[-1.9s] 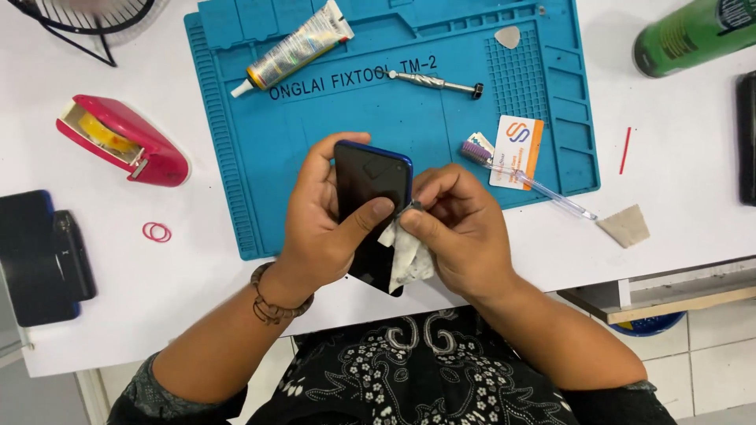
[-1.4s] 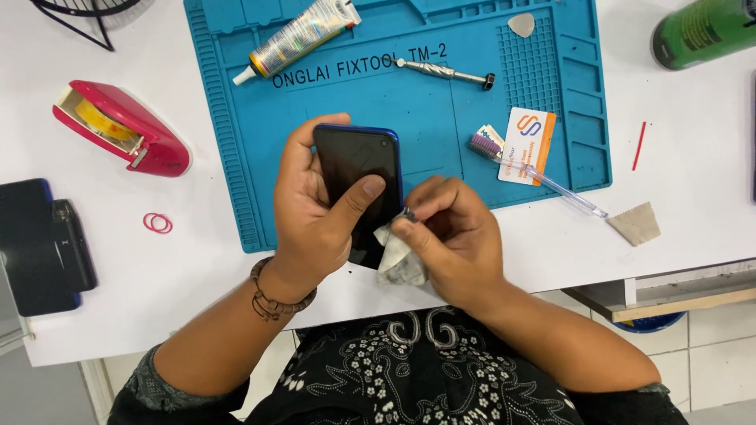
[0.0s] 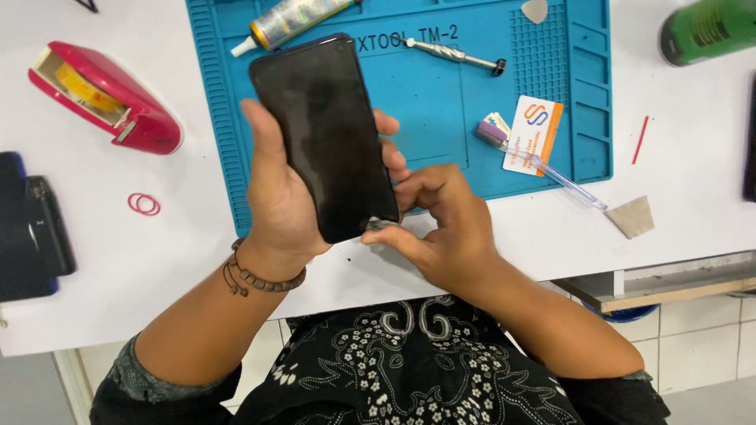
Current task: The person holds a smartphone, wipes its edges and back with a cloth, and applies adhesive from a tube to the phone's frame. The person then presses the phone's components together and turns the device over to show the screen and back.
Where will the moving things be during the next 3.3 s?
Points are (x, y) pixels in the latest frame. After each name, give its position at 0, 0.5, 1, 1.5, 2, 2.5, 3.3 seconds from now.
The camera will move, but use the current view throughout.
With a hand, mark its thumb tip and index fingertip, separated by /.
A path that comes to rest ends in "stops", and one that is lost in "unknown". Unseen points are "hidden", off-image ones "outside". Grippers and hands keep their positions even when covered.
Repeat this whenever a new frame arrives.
blue Vivo smartphone: (325, 139) (341, 130) (336, 134) (343, 160) (344, 151) (343, 159) (395, 151)
stained white cloth: (380, 226) (344, 238) (369, 231) (583, 141) (599, 120) stops
left hand: (244, 108)/(377, 111) (247, 114)/(368, 101) (248, 120)/(352, 86) (321, 141)/(381, 111) (367, 174)/(356, 131) (348, 173)/(341, 148) (326, 126)/(336, 96)
right hand: (369, 242)/(407, 195) (343, 255)/(393, 177) (359, 250)/(404, 162) (625, 129)/(628, 111) (402, 185)/(400, 148) (419, 155)/(403, 136) (393, 171)/(424, 119)

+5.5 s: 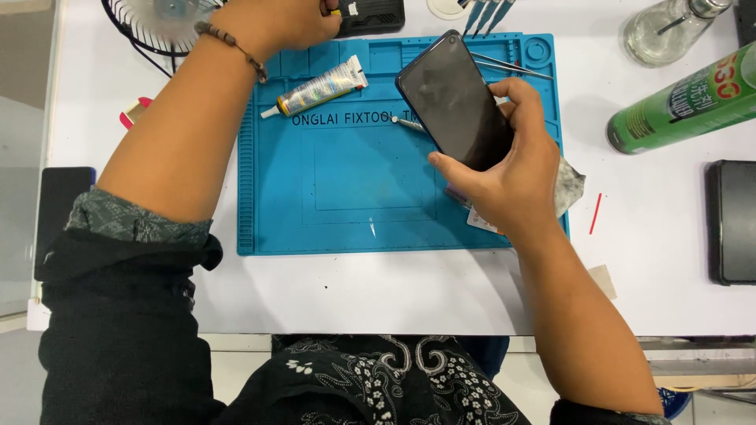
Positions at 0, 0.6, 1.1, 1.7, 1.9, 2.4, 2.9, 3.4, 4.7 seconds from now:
blue Vivo smartphone: (456, 104) (425, 126) (368, 175) (345, 168) stops
SIM tray with yellow card: (339, 12) (323, 118) (302, 144) (301, 153) (298, 152) (296, 157) (307, 158) (327, 170) (326, 171)
small white SIM card: hidden (362, 41) (362, 41) (362, 41) (367, 40) (363, 75) (358, 122) (346, 164) (350, 174)
left hand: (335, 22)/(331, 17) (322, 122)/(318, 115) (296, 149)/(292, 144) (295, 158)/(291, 153) (291, 154)/(284, 159) (292, 154)/(277, 163) (297, 157)/(283, 168) (318, 169)/(309, 173) (295, 162)/(303, 186)
right hand: (437, 161)/(491, 93) (420, 173)/(460, 114) (388, 217)/(398, 151) (383, 43)/(371, 28) (376, 41)/(368, 34) (385, 33)/(390, 34) (366, 122)/(358, 118) (348, 168)/(346, 151) (350, 177)/(353, 181)

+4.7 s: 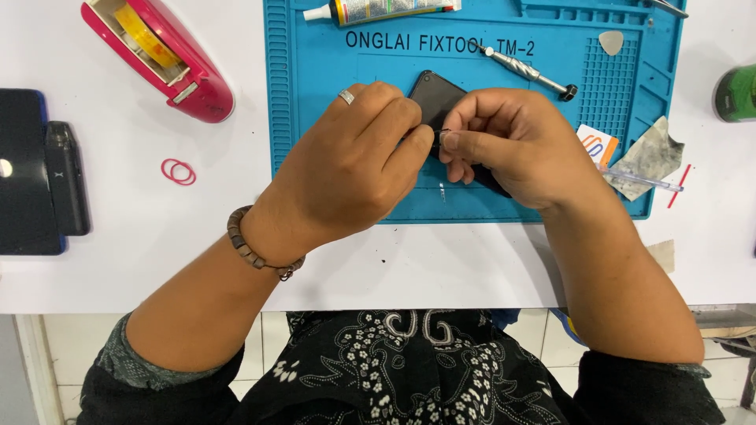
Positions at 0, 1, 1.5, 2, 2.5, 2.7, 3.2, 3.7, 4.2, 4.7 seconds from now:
blue Vivo smartphone: (458, 128) (458, 128) (463, 130) (503, 95) (484, 99) (482, 99) (483, 97) (479, 98) (478, 103) (499, 101)
SIM tray with yellow card: (436, 138) (433, 131) (413, 109) (411, 106) (413, 104) (413, 103) (411, 103) (403, 106) (404, 107) (422, 115)
small white SIM card: (444, 137) (443, 130) (422, 103) (424, 97) (426, 95) (425, 94) (424, 94) hidden hidden hidden
left hand: (393, 122)/(397, 156) (395, 117)/(395, 153) (391, 111)/(388, 115) (397, 108)/(396, 104) (402, 107)/(397, 106) (400, 107)/(397, 102) (399, 106)/(397, 105) (397, 106)/(392, 104) (410, 113)/(404, 88) (408, 118)/(429, 66)
right hand: (441, 140)/(446, 147) (447, 135)/(450, 128) (459, 184)/(491, 97) (496, 151)/(522, 82) (472, 160)/(504, 83) (469, 161)/(502, 86) (468, 161)/(506, 80) (454, 162)/(517, 68) (451, 168)/(507, 77) (467, 175)/(518, 81)

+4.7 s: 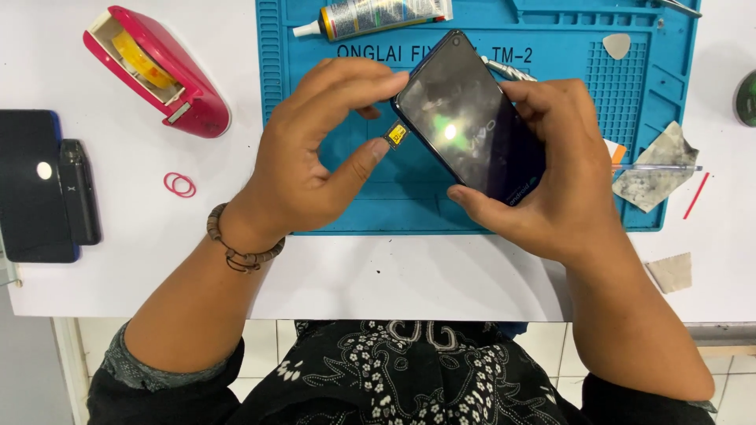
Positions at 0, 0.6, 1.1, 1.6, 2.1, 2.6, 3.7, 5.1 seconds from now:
blue Vivo smartphone: (470, 120) (456, 136) (438, 163) (436, 163) (436, 171) (398, 198) stops
left hand: (383, 136)/(402, 84) (388, 136)/(391, 101) (399, 162)/(411, 93) (406, 167)/(411, 81) (309, 80)/(333, 66) (400, 22)/outside outside outside
right hand: (454, 187)/(503, 92) (438, 205)/(481, 108) (442, 226)/(443, 131) (431, 224)/(443, 132) (446, 228)/(432, 143) (407, 245)/(411, 160) (407, 239)/(409, 166) (405, 237)/(409, 160)

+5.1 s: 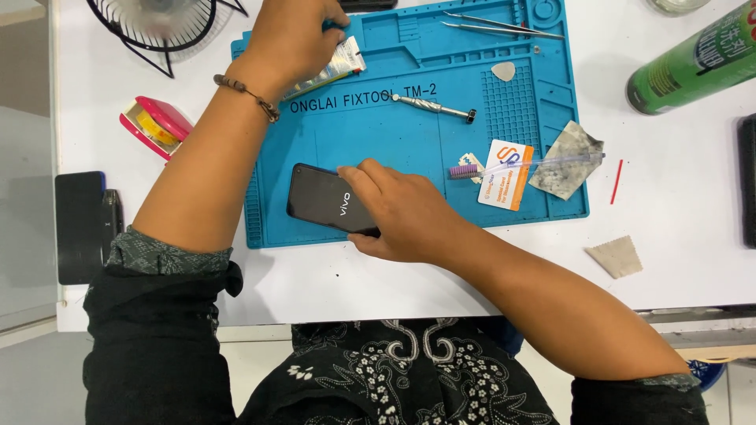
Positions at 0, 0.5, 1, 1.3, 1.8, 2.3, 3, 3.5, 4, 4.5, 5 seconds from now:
blue Vivo smartphone: (340, 202) (339, 199) (370, 135) (394, 106) (344, 141) (325, 156) (311, 136) (343, 162) (382, 168) (389, 157) (389, 136)
black phone case: (366, 5) (345, 43) (317, 92) (297, 129) (318, 174) (313, 158) (306, 134) (339, 152) (377, 160) (386, 153) (389, 134)
right hand: (351, 238)/(341, 172) (355, 229)/(342, 168) (367, 184)/(404, 93) (374, 174)/(427, 72) (375, 157)/(369, 106) (353, 178)/(350, 138) (390, 137)/(375, 141) (413, 127)/(403, 132) (441, 115)/(428, 124) (450, 108)/(438, 117) (469, 91)/(453, 102)

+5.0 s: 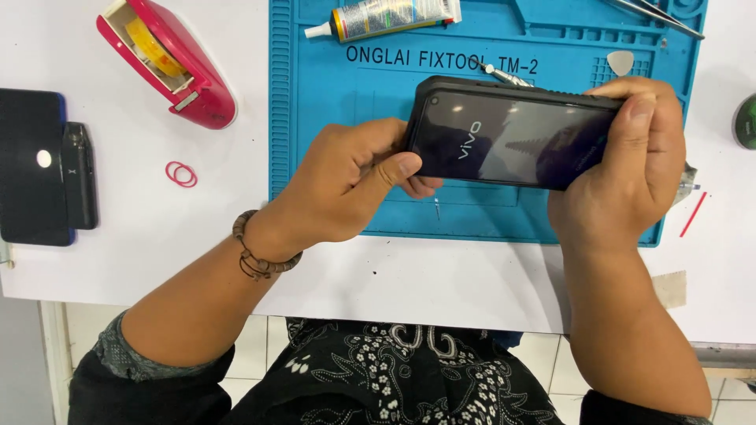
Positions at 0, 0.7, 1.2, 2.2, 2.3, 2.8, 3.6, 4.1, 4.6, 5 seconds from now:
blue Vivo smartphone: (514, 136) (404, 108) (419, 122) (412, 131) (411, 124) (406, 132) stops
black phone case: (514, 133) (404, 108) (419, 122) (412, 131) (411, 124) (406, 132) stops
left hand: (416, 157)/(422, 169) (339, 85)/(352, 43) (378, 110)/(383, 36) (373, 129)/(393, 47) (377, 130)/(397, 49) (372, 123)/(372, 30) stops
right hand: (649, 101)/(595, 101) (478, 172)/(479, 122) (388, 228)/(475, 104) (409, 220)/(464, 109) (403, 226)/(465, 103) (403, 224)/(467, 103) (408, 225)/(468, 104) (405, 225)/(465, 101) (403, 225)/(463, 106) (402, 227)/(461, 107)

